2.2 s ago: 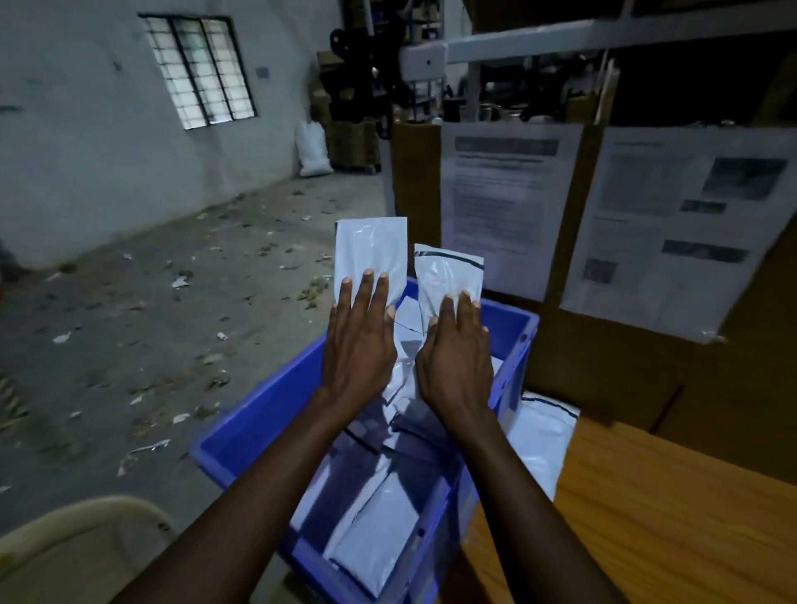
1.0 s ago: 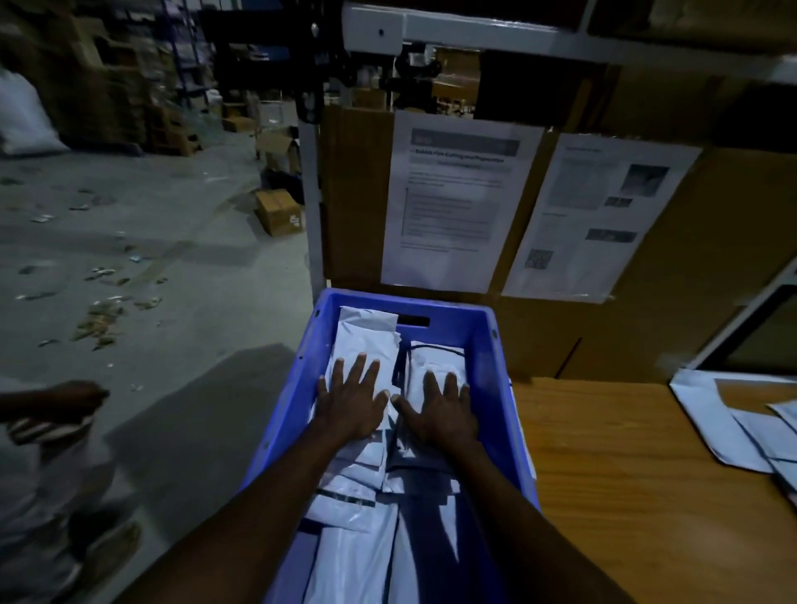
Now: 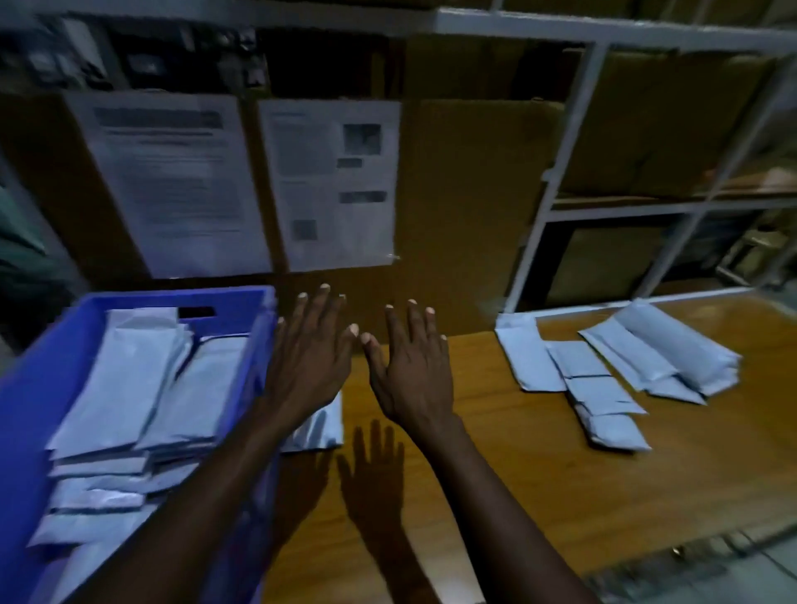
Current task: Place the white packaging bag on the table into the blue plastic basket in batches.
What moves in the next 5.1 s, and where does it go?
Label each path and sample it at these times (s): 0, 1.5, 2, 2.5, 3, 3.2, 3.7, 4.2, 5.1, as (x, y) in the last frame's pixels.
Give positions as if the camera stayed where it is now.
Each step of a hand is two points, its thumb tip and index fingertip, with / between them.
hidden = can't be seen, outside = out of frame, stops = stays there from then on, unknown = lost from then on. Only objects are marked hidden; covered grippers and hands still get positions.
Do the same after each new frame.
white packaging bag: (529, 352) (529, 352) (532, 355) (533, 354) (494, 304) (435, 286) (57, 338) (56, 330) (137, 380)
white packaging bag: (578, 361) (578, 361) (589, 366) (588, 364) (541, 308) (493, 290) (234, 300) (184, 313) (218, 368)
left hand: (350, 329)/(339, 297) (563, 360)/(543, 344) (553, 374)/(538, 350) (552, 364)/(534, 354) (524, 326)/(496, 302) (463, 310)/(440, 287) (123, 376)/(82, 322) (84, 358)/(82, 326) (163, 383)/(164, 354)
right hand: (369, 334)/(392, 307) (577, 376)/(586, 360) (573, 375)/(577, 354) (586, 374)/(576, 357) (540, 320)/(526, 305) (489, 309)/(479, 284) (213, 340)/(213, 294) (155, 333)/(166, 307) (179, 388)/(212, 360)

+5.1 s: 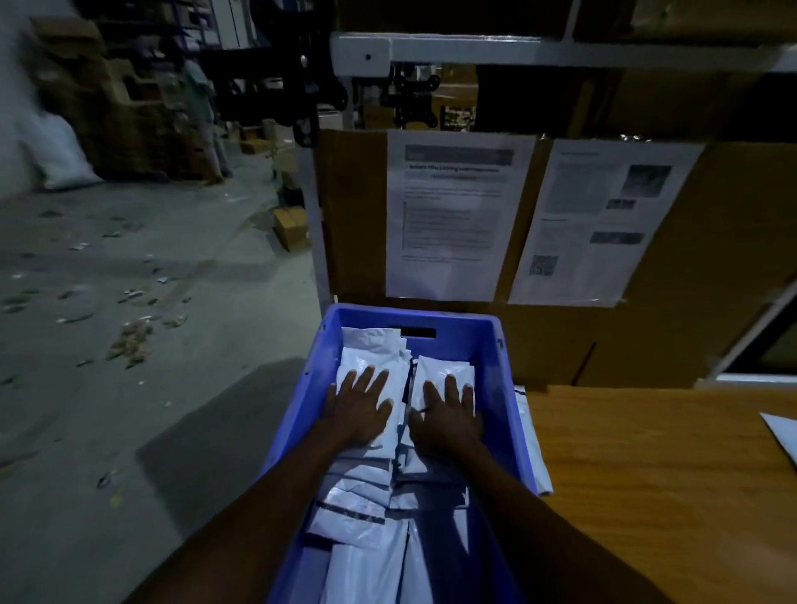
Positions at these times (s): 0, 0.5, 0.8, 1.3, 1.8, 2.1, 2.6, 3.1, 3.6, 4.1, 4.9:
white packaging bag: (785, 433) (785, 433) (785, 433) (785, 433) (785, 433) (785, 433) (785, 433) outside outside outside (574, 462)
white packaging bag: outside outside outside outside outside outside outside outside outside outside (659, 404)
left hand: (389, 398)/(383, 368) (396, 379)/(388, 349) (411, 353)/(402, 321) (601, 384)/(573, 343) outside outside outside outside outside outside (629, 477)/(569, 419)
right hand: (410, 407)/(429, 381) (403, 394)/(432, 363) (423, 372)/(451, 332) (669, 408)/(668, 367) outside outside outside outside outside outside (648, 441)/(626, 388)

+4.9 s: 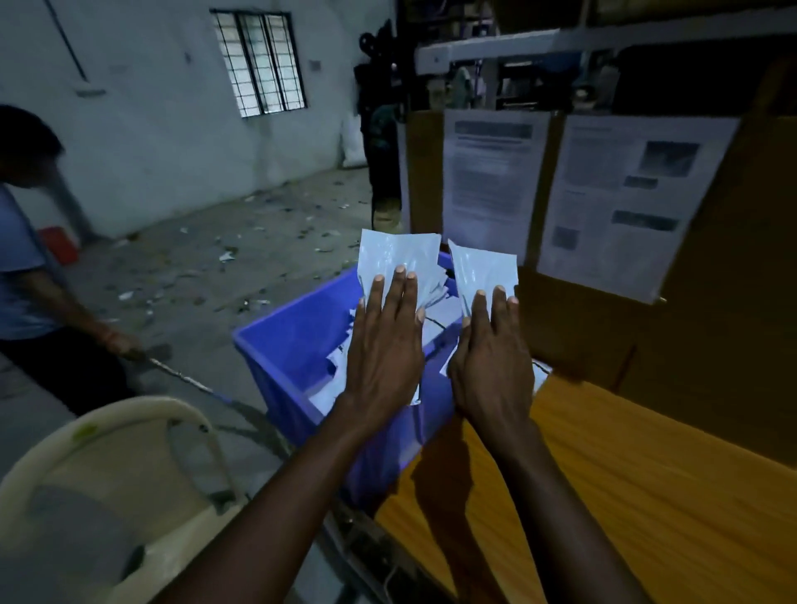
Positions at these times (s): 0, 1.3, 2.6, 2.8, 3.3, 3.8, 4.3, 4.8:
white packaging bag: (483, 301) (442, 310) (430, 307) hidden hidden hidden hidden hidden
left hand: (416, 317)/(406, 279) (414, 298)/(422, 285) (563, 348)/(565, 313) (714, 474)/(700, 416) outside outside outside outside
right hand: (470, 327)/(486, 297) (421, 310)/(445, 304) (607, 389)/(653, 372) (792, 518)/outside outside outside outside outside

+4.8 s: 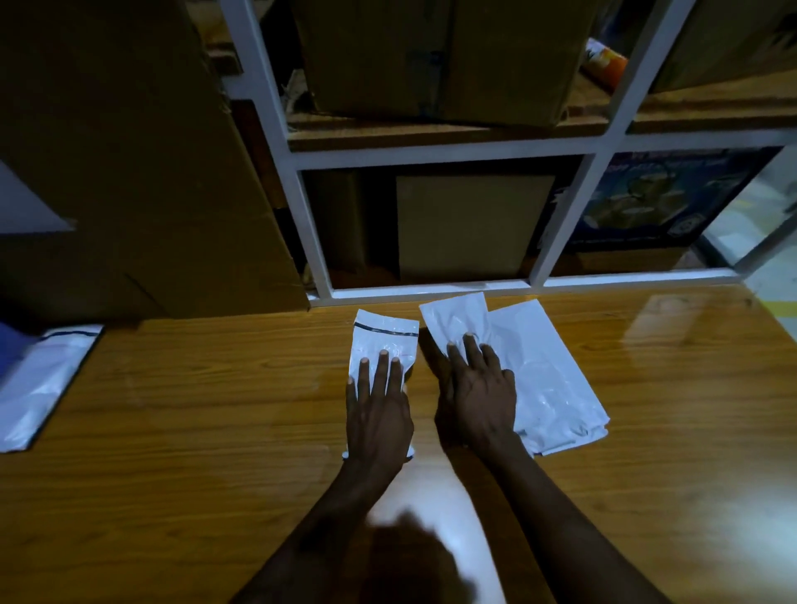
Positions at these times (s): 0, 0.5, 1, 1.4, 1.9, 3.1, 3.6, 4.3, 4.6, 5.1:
white packaging bag with black strip: (380, 382) (186, 347) outside outside outside outside stops
white packaging bag: (467, 355) (282, 324) outside outside outside outside stops
left hand: (400, 395)/(392, 364) (212, 358)/(191, 319) outside outside outside outside outside (183, 432)/(182, 361) (375, 407)/(366, 343) (543, 376)/(509, 338)
right hand: (451, 387)/(454, 353) (259, 345)/(263, 311) outside outside outside outside outside (251, 431)/(299, 371) (413, 401)/(450, 354) (558, 358)/(558, 329)

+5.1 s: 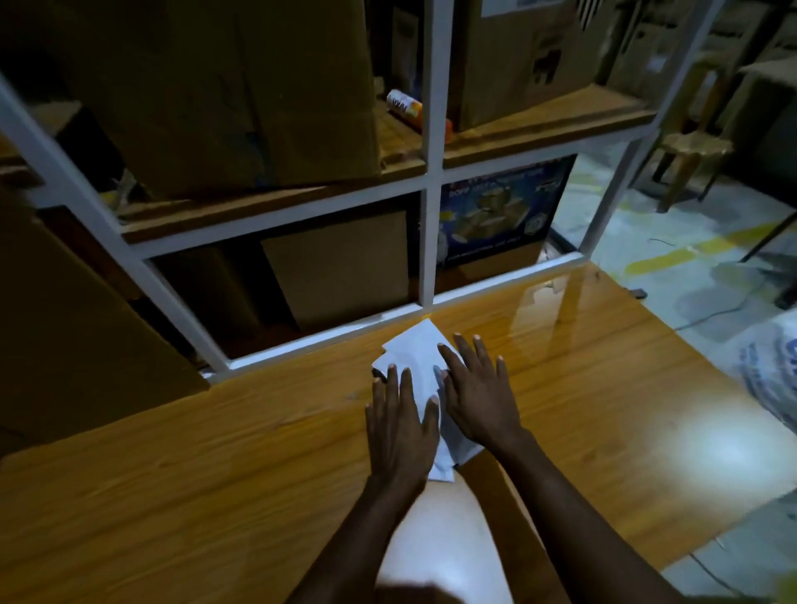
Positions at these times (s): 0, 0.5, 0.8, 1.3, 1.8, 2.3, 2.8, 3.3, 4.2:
white packaging bag: (408, 411) (387, 410) (372, 412) (342, 432) (326, 448) (124, 515) outside hidden outside
white packaging bag: (433, 380) (433, 380) (415, 391) (400, 403) (388, 412) (239, 439) outside outside outside
left hand: (432, 395)/(403, 365) (427, 396)/(401, 366) (400, 402)/(385, 375) (362, 420)/(352, 394) (349, 443)/(341, 420) (148, 507)/(134, 468) outside outside outside
right hand: (446, 372)/(443, 344) (445, 383)/(440, 357) (407, 396)/(398, 363) (379, 423)/(383, 381) (371, 435)/(368, 401) (217, 471)/(221, 427) outside outside outside

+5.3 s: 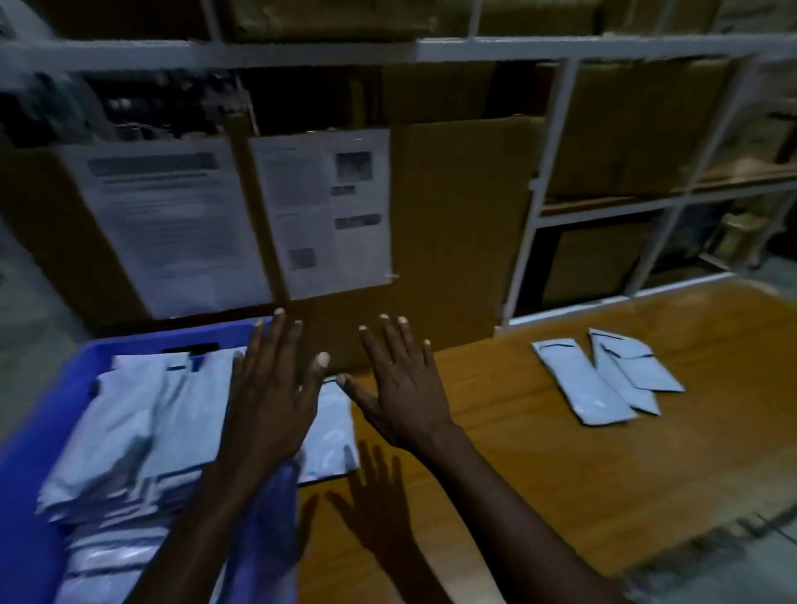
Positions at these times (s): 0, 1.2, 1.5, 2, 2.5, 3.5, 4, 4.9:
white packaging bag with black strip: (582, 381) (582, 381) (547, 401) (525, 410) (488, 432) (234, 373) (119, 384) (118, 412)
white packaging bag with black strip: (645, 370) (645, 370) (641, 372) (605, 378) (555, 399) (348, 349) (220, 379) (195, 406)
white packaging bag with black strip: (616, 367) (616, 367) (616, 369) (584, 369) (537, 385) (498, 398) stops
left hand: (320, 357)/(295, 321) (633, 378)/(596, 359) (622, 376)/(588, 354) (579, 383)/(555, 369) (531, 411)/(512, 393) (274, 370)/(246, 338) (122, 379)/(124, 353) (141, 390)/(137, 360)
right hand: (344, 374)/(366, 325) (639, 363)/(651, 349) (626, 361)/(638, 346) (591, 370)/(588, 351) (543, 395)/(534, 376) (325, 344)/(316, 314) (190, 371)/(205, 353) (140, 390)/(206, 342)

